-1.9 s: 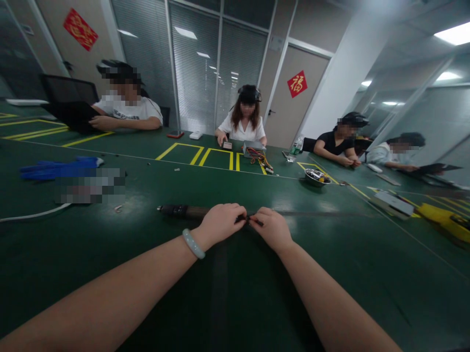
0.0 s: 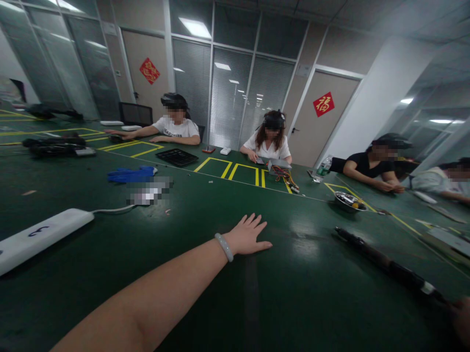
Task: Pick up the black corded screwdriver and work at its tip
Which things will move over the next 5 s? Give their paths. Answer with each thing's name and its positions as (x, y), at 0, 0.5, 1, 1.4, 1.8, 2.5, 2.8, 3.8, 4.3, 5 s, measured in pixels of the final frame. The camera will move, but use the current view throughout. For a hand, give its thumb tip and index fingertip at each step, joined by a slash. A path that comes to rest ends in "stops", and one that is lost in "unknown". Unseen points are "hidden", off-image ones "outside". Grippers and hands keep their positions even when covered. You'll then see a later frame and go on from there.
black corded electric screwdriver: (308, 242) (378, 257) (378, 257) (378, 257) (378, 257) (378, 257) (378, 257) (378, 257) (381, 258) (244, 217)
left hand: (272, 246)/(269, 223) (272, 246)/(269, 224) (271, 252)/(277, 231) (271, 249)/(277, 227) (272, 248)/(276, 225) (265, 246)/(278, 225) (268, 245)/(279, 226) (273, 248)/(277, 229) unknown

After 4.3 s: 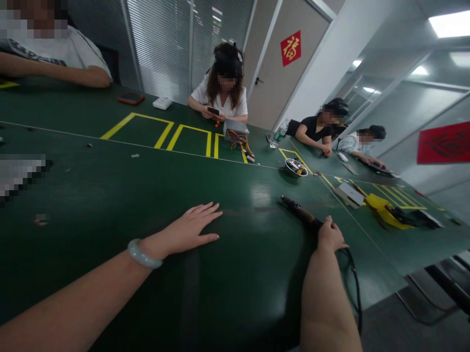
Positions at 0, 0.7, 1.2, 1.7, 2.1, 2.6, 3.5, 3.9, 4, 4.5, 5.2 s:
black corded electric screwdriver: (308, 218) (184, 205) (182, 205) (158, 215) (153, 223) (154, 228) (148, 234) (152, 230) (151, 229) (147, 227) (144, 227)
right hand: (331, 219)/(326, 224) (224, 201)/(219, 201) (236, 227)/(242, 208) (243, 236)/(242, 236) (234, 237)/(232, 235) (232, 245)/(233, 241) (228, 227)/(226, 227) (223, 232)/(220, 230) (223, 232)/(219, 232) (222, 232)/(219, 232) (217, 235)/(215, 234)

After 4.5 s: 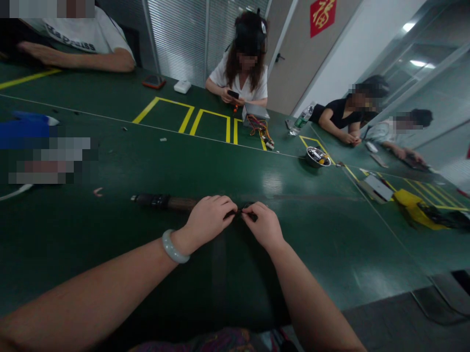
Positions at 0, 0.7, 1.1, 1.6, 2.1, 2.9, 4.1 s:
black corded electric screwdriver: (184, 204) (180, 204) (183, 203) (185, 205) (191, 206) (309, 209) (309, 209)
left hand: (234, 214)/(236, 212) (234, 214)/(234, 213) (235, 212)/(235, 212) (234, 214)/(235, 212) (229, 223)/(251, 206) (229, 216)/(229, 193) (238, 235)/(246, 210)
right hand: (246, 214)/(243, 214) (242, 217)/(240, 216) (243, 214)/(240, 207) (241, 212)/(235, 206) (248, 209)/(242, 206) unknown

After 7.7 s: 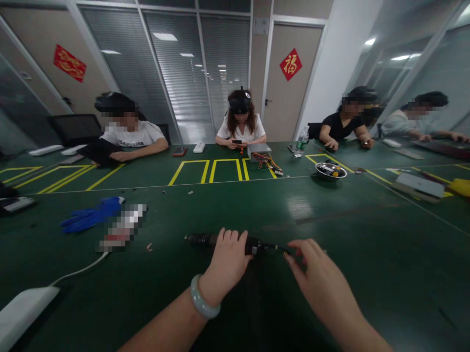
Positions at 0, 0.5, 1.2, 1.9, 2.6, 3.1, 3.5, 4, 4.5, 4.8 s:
black corded electric screwdriver: (222, 242) (226, 241) (225, 241) (226, 240) (225, 239) (226, 240) (226, 239) (225, 240) (226, 240) (235, 238)
left hand: (253, 255)/(251, 232) (264, 250)/(267, 243) (266, 247)/(268, 244) (266, 244)/(267, 242) (266, 245)/(267, 242) (267, 245)/(267, 243) (266, 245)/(266, 242) (266, 242)/(266, 243) (267, 245)/(272, 240) (267, 246)/(274, 241)

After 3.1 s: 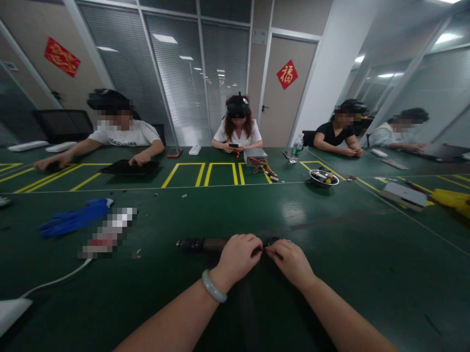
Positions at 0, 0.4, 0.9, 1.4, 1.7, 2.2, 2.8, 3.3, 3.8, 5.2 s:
black corded electric screwdriver: (219, 245) (219, 245) (218, 246) (219, 246) (228, 244) (272, 244) (348, 242) (348, 242) (347, 238) (216, 240)
left hand: (261, 252)/(261, 249) (260, 251)/(260, 249) (260, 249)/(260, 249) (262, 252)/(267, 247) (261, 253)/(269, 248) (263, 256)/(260, 233) (259, 258)/(259, 235) (261, 254)/(259, 234) (262, 254)/(260, 233) (253, 247)/(255, 235)
right hand: (272, 252)/(267, 251) (271, 249)/(264, 244) (269, 248)/(260, 244) (269, 246)/(263, 246) (279, 242)/(273, 240) unknown

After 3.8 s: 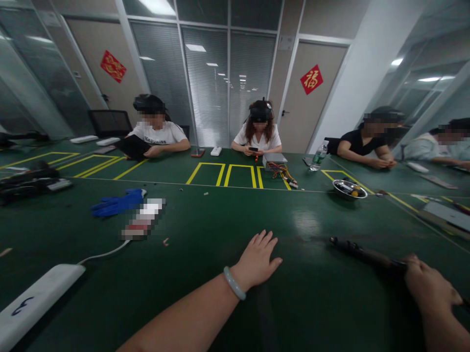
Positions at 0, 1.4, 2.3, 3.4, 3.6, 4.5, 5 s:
black corded electric screwdriver: (376, 258) (238, 240) (239, 240) (238, 239) (237, 239) (319, 246) (376, 252)
left hand: (283, 260)/(280, 239) (274, 252)/(275, 240) (275, 250)/(279, 247) (275, 251)/(279, 247) (275, 251)/(279, 246) (281, 254)/(284, 233) (279, 256)/(276, 236)
right hand: (403, 256)/(399, 256) (307, 259)/(303, 261) (291, 250)/(287, 250) (286, 245)/(279, 241) (285, 246)/(279, 243) unknown

